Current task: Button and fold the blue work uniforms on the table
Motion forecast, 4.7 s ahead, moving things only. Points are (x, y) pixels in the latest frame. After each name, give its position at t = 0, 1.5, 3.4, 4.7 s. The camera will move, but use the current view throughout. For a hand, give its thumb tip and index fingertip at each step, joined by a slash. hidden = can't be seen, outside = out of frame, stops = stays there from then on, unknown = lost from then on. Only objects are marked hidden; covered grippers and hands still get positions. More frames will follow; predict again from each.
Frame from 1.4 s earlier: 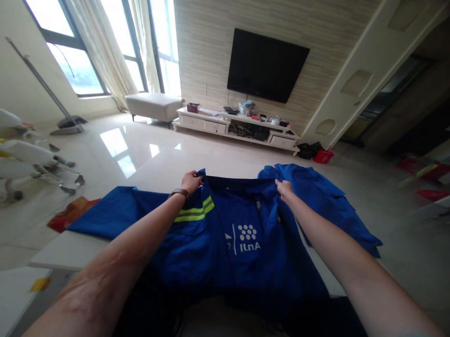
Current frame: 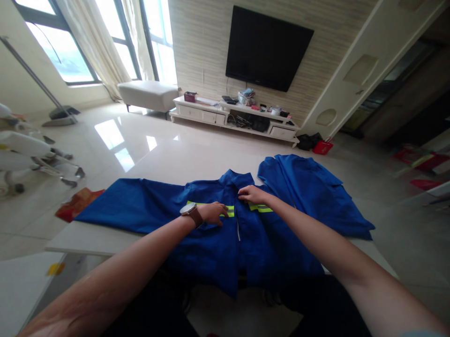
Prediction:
left hand: (221, 224)/(231, 218) (222, 204)/(227, 196) (217, 168)/(215, 166) (219, 182)/(218, 172)
right hand: (239, 199)/(239, 200) (246, 186)/(249, 178) (257, 168)/(258, 168) (253, 191)/(256, 184)

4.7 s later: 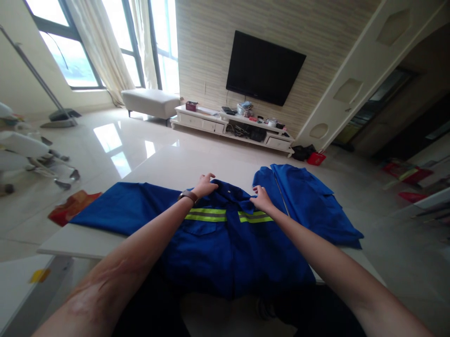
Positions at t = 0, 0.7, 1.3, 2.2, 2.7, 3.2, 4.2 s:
left hand: (216, 188)/(216, 179) (216, 181)/(217, 183) (218, 189)/(218, 190) (212, 181)/(216, 181) (217, 180)/(216, 181) (219, 177)/(218, 178) (232, 203)/(236, 196)
right hand: (249, 198)/(252, 191) (240, 186)/(244, 190) (244, 196)/(245, 195) (253, 186)/(247, 179) (246, 183)/(248, 185) (247, 186)/(245, 182) (276, 190)/(277, 191)

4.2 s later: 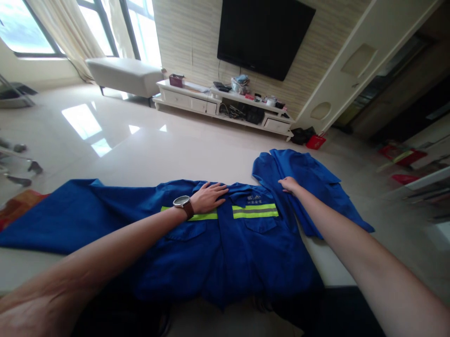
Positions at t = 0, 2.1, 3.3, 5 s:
blue work jacket with reflective stripes: (225, 242) (215, 246) (226, 248) (223, 246)
left hand: (226, 200)/(231, 191) (65, 202)/(66, 205) (188, 229)/(186, 228) outside
right hand: (277, 181)/(279, 182) (275, 242)/(268, 227) (290, 247)/(278, 226) (265, 205)/(264, 195)

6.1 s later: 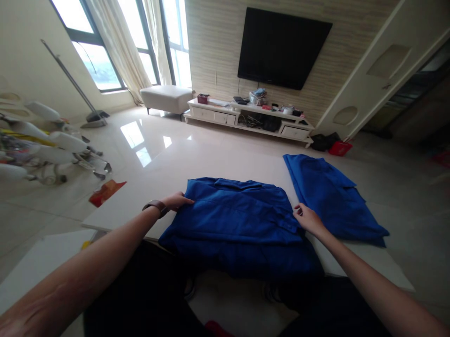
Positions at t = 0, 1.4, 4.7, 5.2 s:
blue work jacket with reflective stripes: (239, 225) (233, 214) (248, 225) (284, 181)
left hand: (196, 202)/(189, 201) (201, 235)/(212, 212) unknown
right hand: (292, 213)/(291, 209) (257, 241)/(251, 222) (338, 229)/(334, 227) (398, 189)/(391, 186)

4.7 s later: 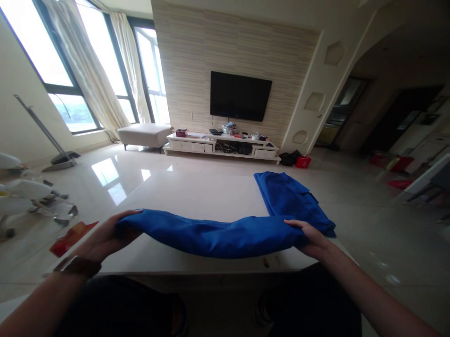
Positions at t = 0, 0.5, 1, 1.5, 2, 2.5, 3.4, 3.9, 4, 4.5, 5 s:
blue work jacket with reflective stripes: (218, 236) (240, 195) (275, 197) (300, 198) (298, 200) (295, 202) (245, 221) (223, 214) (217, 212) (176, 202) (158, 198)
stack of folded blue uniforms: (294, 199) (294, 199) (294, 199) (294, 199) (294, 199) (265, 192) (217, 218) (199, 211) (190, 209) (148, 192) (118, 200)
right hand: (282, 224)/(280, 223) (305, 188)/(302, 186) unknown

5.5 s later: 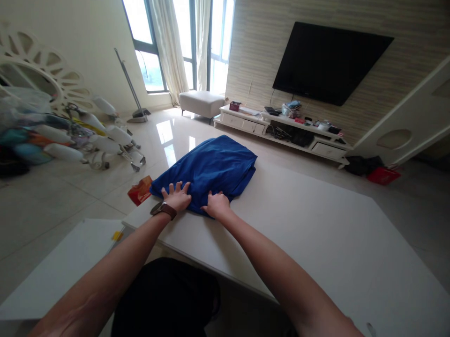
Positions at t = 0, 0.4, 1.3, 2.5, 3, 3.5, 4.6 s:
blue work jacket with reflective stripes: (210, 173) (205, 166) (223, 164) hidden hidden (349, 204) (329, 266)
stack of folded blue uniforms: (179, 172) (177, 166) (215, 181) stops
left hand: (188, 195)/(188, 183) (180, 188)/(179, 176) (198, 137)/(199, 138) outside unknown
right hand: (200, 209)/(211, 192) (190, 202)/(199, 188) (363, 286)/(354, 279) unknown

